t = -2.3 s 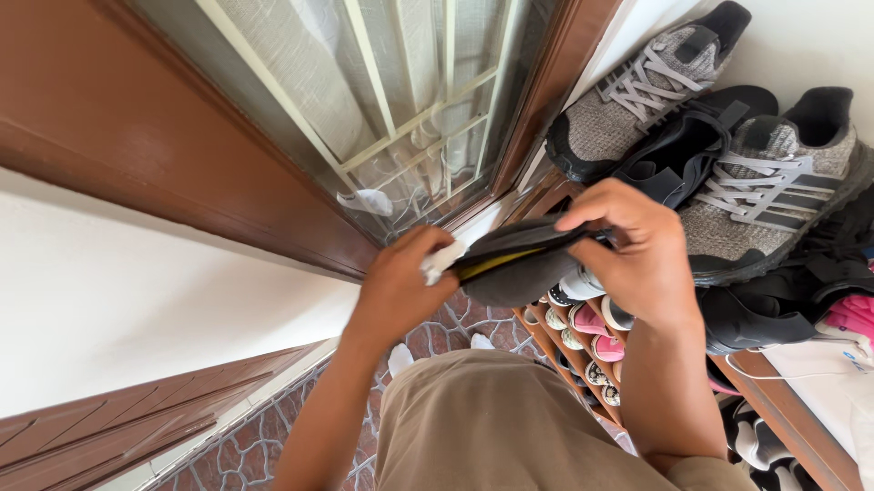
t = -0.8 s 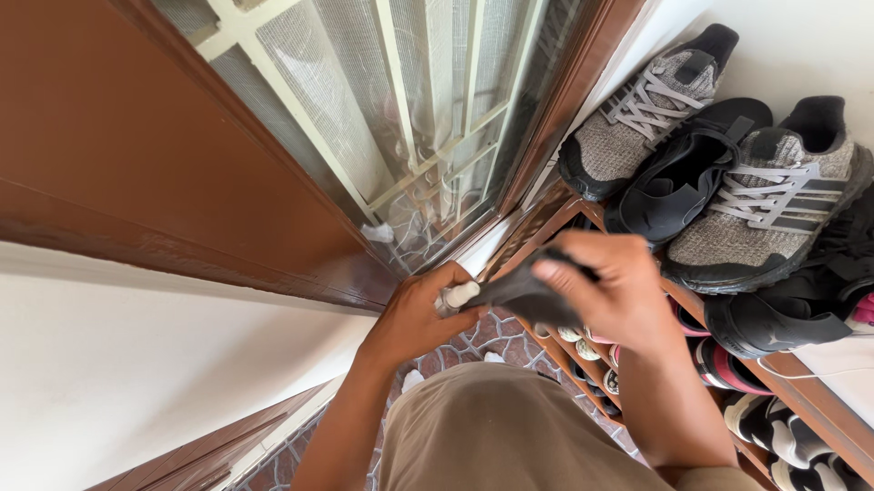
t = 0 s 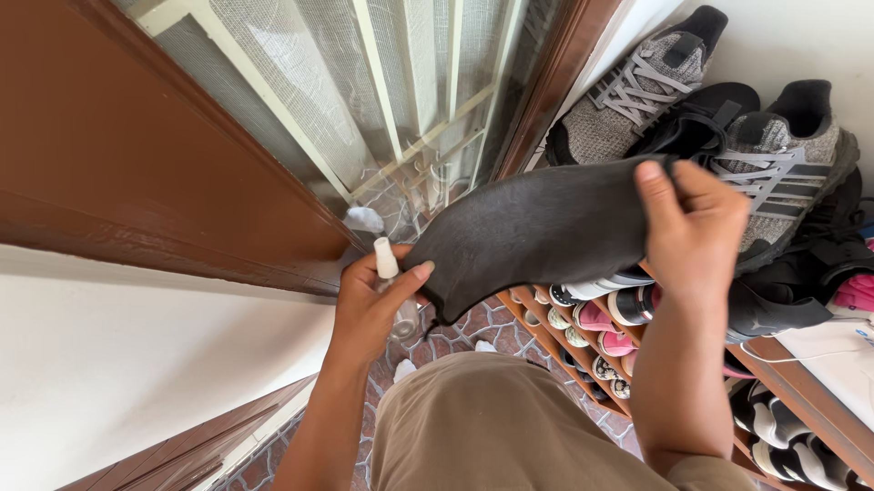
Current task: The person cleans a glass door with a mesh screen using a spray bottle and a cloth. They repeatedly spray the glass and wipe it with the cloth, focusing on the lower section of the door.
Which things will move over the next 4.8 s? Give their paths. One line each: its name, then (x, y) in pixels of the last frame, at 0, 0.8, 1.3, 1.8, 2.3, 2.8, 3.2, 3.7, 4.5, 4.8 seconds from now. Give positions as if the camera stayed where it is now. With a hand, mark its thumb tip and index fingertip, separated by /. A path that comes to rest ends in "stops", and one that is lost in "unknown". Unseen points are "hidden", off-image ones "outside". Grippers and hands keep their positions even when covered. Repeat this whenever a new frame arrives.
small clear spray bottle with white nozzle: (395, 292) (433, 257) (420, 274) (431, 272) (365, 266) (346, 250) (349, 249) (404, 204) (368, 245) (304, 268)
dark gray cloth with yellow lining: (539, 229) (469, 262) (472, 244) (482, 262) (495, 237) (497, 238) (513, 240) (536, 239) (626, 80) outside
left hand: (423, 272)/(420, 258) (477, 253)/(471, 221) (456, 262)/(456, 237) (454, 278)/(419, 175) (403, 247)/(328, 248) (375, 224)/(307, 204) (384, 223)/(322, 201) (427, 181)/(385, 142) (409, 237)/(356, 191) (337, 253)/(252, 232)
right hand: (645, 165)/(640, 184) (496, 261)/(483, 210) (466, 290)/(478, 243) (489, 287)/(482, 245) (526, 241)/(520, 206) (531, 244)/(524, 210) (551, 251)/(546, 216) (576, 252)/(573, 218) (653, 110)/(679, 60) (497, 8)/outside

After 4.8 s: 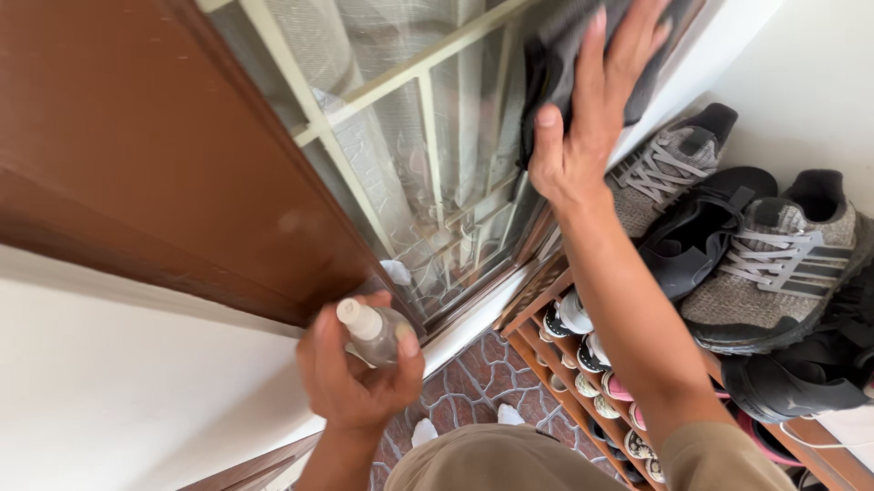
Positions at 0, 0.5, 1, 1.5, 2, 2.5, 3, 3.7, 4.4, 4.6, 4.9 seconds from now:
small clear spray bottle with white nozzle: (376, 331) (378, 326) (362, 339) (365, 319) (367, 319) (365, 315) (369, 310) stops
dark gray cloth with yellow lining: (580, 61) (565, 68) (550, 101) (455, 159) (470, 165) (487, 148) (474, 172) (504, 136) (499, 161) (502, 117) (562, 98)
left hand: (402, 318)/(336, 296) (407, 322)/(350, 297) (395, 334)/(328, 321) (390, 313)/(342, 298) (392, 309)/(340, 297) (389, 304)/(339, 288) stops
right hand: (560, 114)/(613, 35) (533, 136)/(601, 59) (489, 179)/(561, 117) (404, 232)/(420, 169) (426, 231)/(438, 171) (437, 223)/(450, 157) (429, 242)/(444, 180) (443, 206)/(474, 136) (440, 214)/(463, 146) (449, 194)/(461, 119) (507, 157)/(557, 67)

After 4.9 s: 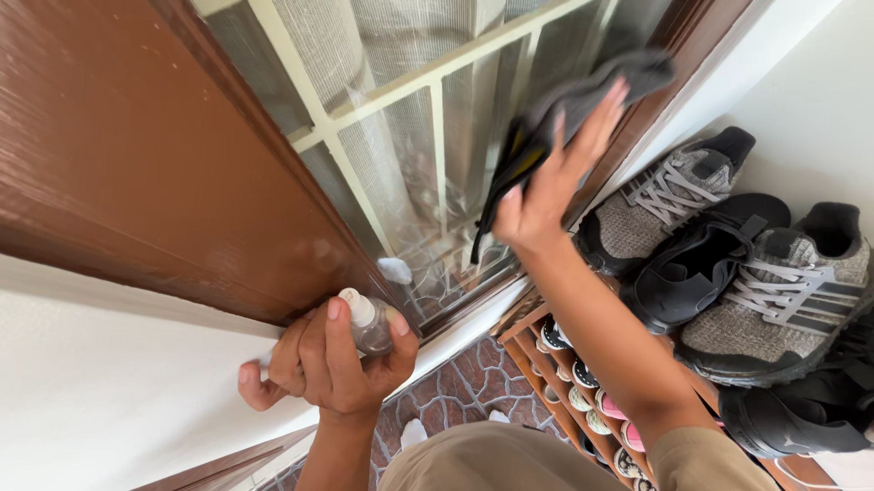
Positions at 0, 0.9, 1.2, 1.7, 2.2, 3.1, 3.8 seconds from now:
dark gray cloth with yellow lining: (563, 125) (613, 84) (533, 163) (527, 128) (515, 116) (509, 126) (437, 184)
left hand: (390, 315)/(338, 298) (390, 314)/(336, 302) (392, 314)/(335, 302) (398, 323)/(335, 307) (384, 300)/(320, 283) (385, 300)/(333, 282) (383, 304)/(328, 283)
right hand: (507, 179)/(558, 96) (553, 143)/(606, 62) (477, 219)/(490, 163) (468, 195)/(490, 129) (447, 199)/(469, 123) (439, 202)/(474, 124) (386, 251)/(390, 192)

